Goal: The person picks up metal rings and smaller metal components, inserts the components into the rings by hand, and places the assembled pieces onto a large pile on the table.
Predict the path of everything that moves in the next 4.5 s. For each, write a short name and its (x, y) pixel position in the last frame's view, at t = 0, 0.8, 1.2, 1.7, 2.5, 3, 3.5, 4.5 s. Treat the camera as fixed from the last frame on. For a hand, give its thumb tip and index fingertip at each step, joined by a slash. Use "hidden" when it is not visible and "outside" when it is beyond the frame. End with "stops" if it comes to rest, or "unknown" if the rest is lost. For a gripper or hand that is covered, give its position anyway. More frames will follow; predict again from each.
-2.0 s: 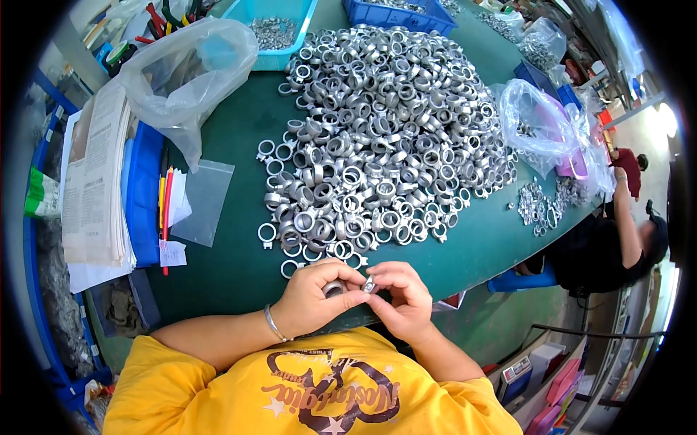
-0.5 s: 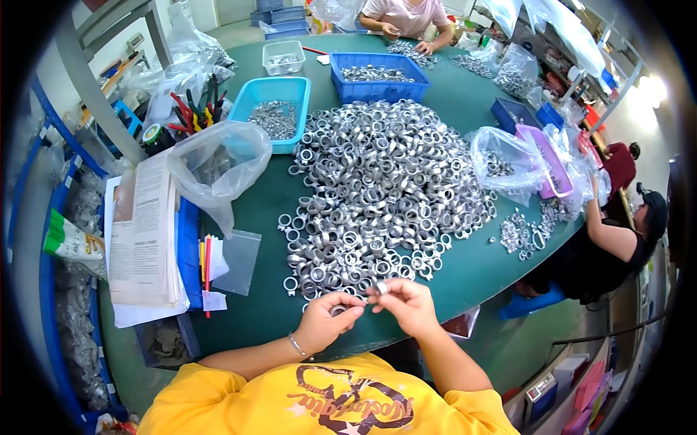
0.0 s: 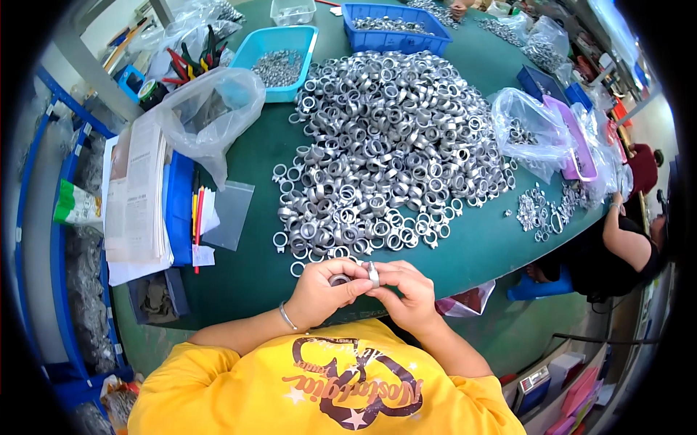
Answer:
bunch of silver metal rings: (339, 281) (337, 279) (331, 276) (327, 271) (328, 272) (345, 287) (343, 279) (342, 279)
silver metal ring: (374, 276) (375, 272) (376, 270) (373, 269) (375, 266) (372, 275) (359, 270) hidden
silver metal ring: hidden hidden hidden hidden hidden hidden (391, 232) (370, 271)
left hand: (367, 282)/(368, 280) (366, 288)/(364, 274) (358, 278)/(359, 268) (355, 272)/(356, 269) (353, 271)/(353, 266) (357, 266)/(368, 273) (348, 256)/(369, 257) (364, 285)/(366, 278)
right hand: (371, 289)/(375, 279) (375, 283)/(380, 275) (381, 278)/(397, 262) (380, 276)/(385, 262) (379, 281)/(394, 255) (375, 285)/(389, 268) (393, 242)/(393, 234) (370, 282)/(377, 258)

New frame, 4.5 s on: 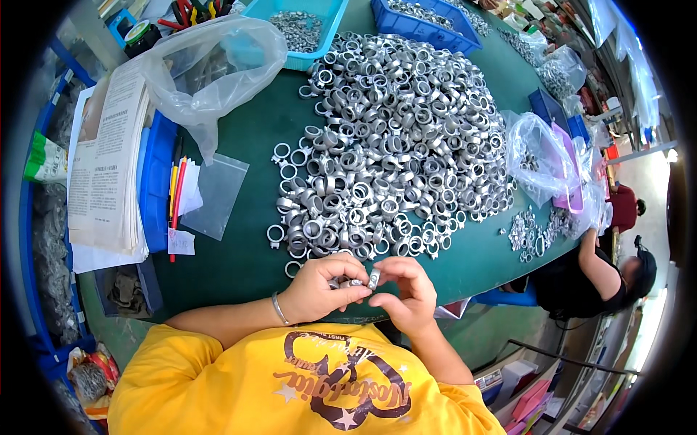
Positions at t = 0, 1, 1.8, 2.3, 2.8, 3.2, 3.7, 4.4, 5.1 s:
silver metal ring: hidden hidden (380, 237) (368, 270) (369, 276) (381, 275) (374, 279) (352, 257) hidden
silver metal ring: hidden hidden hidden hidden hidden hidden hidden (390, 209) (376, 259)
left hand: (365, 293)/(368, 286) (361, 282)/(366, 271) (355, 273)/(357, 274) (358, 280)/(362, 275) (361, 290)/(362, 281) (360, 280)/(359, 274) (359, 279)/(366, 273) (336, 243)/(367, 260) (355, 275)/(360, 272)
right hand: (373, 291)/(384, 268) (381, 290)/(404, 264) (380, 248)/(385, 242) (371, 283)/(373, 278) (385, 272)/(376, 263) (387, 287)/(395, 266) (374, 295)/(392, 268) (388, 219)/(395, 208) (379, 274)/(391, 254)

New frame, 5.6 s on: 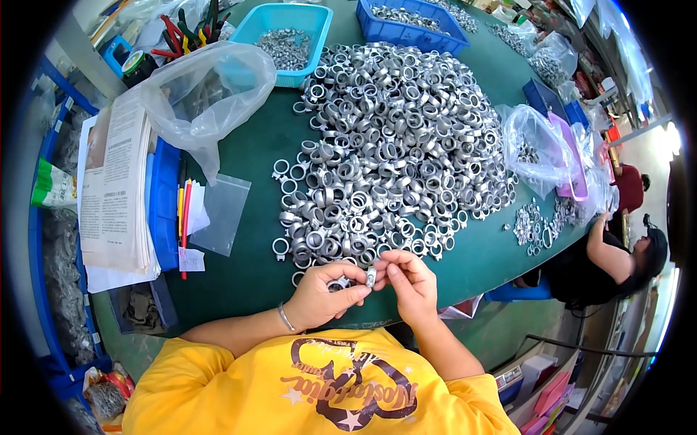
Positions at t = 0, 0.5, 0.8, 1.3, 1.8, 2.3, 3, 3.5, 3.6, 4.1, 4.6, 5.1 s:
silver metal ring: (370, 277) (372, 283) (388, 257) hidden hidden hidden hidden hidden hidden hidden hidden hidden
silver metal ring: hidden hidden hidden hidden (401, 246) (374, 281) (384, 261) hidden hidden hidden hidden hidden
left hand: (365, 290)/(366, 285) (367, 295)/(369, 287) (360, 287)/(365, 279) (352, 277)/(358, 276) (359, 280)/(362, 280) (365, 288)/(368, 285) (361, 287)/(367, 281) (402, 278)/(406, 261) (419, 287)/(424, 266) (363, 251)/(365, 222) (350, 193)/(353, 175) (396, 84)/(389, 66)
right hand: (390, 268)/(381, 255) (382, 277)/(371, 268) (404, 250)/(402, 243) (474, 190)/(472, 184) (401, 243)/(400, 237) (374, 278)/(372, 271) (392, 257)/(391, 250) (395, 238)/(365, 230) (407, 238)/(388, 229) (474, 285)/(473, 285) (411, 260)/(413, 257) (415, 273)/(416, 269)

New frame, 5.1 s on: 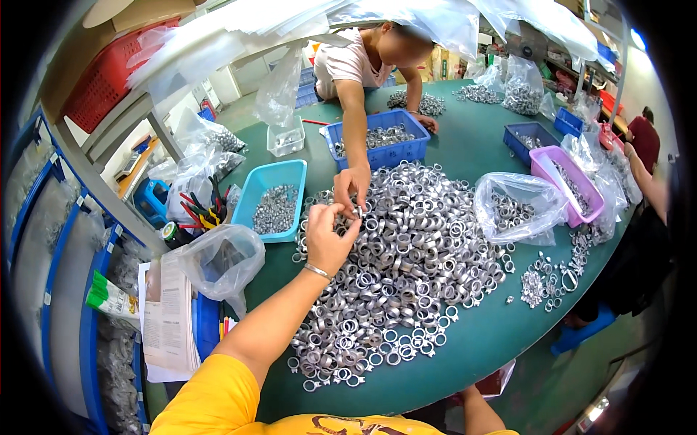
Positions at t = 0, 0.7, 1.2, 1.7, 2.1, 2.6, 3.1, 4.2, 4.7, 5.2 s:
silver metal ring: (354, 213) (382, 270) (408, 323) (395, 335) (384, 339) hidden hidden hidden hidden hidden
silver metal ring: hidden hidden hidden hidden hidden hidden hidden (388, 349) (365, 381) (365, 384)
left hand: (355, 221)/(343, 210) (381, 239)/(371, 232) (403, 326)/(402, 317) (395, 337)/(392, 330) (388, 341)/(385, 334) (315, 334)/(309, 325) (122, 385)/(118, 387) (302, 365)/(295, 346) (360, 387)/(358, 374) (360, 390)/(357, 381)
right hand: (450, 364)/(451, 360) (529, 353)/(532, 348) (410, 331)/(414, 322) (401, 343)/(407, 336) (395, 347)/(400, 340) (374, 318)/(372, 318) (308, 185)/(308, 180) (387, 353)/(391, 347) (369, 386)/(371, 376) (370, 391)/(367, 381)

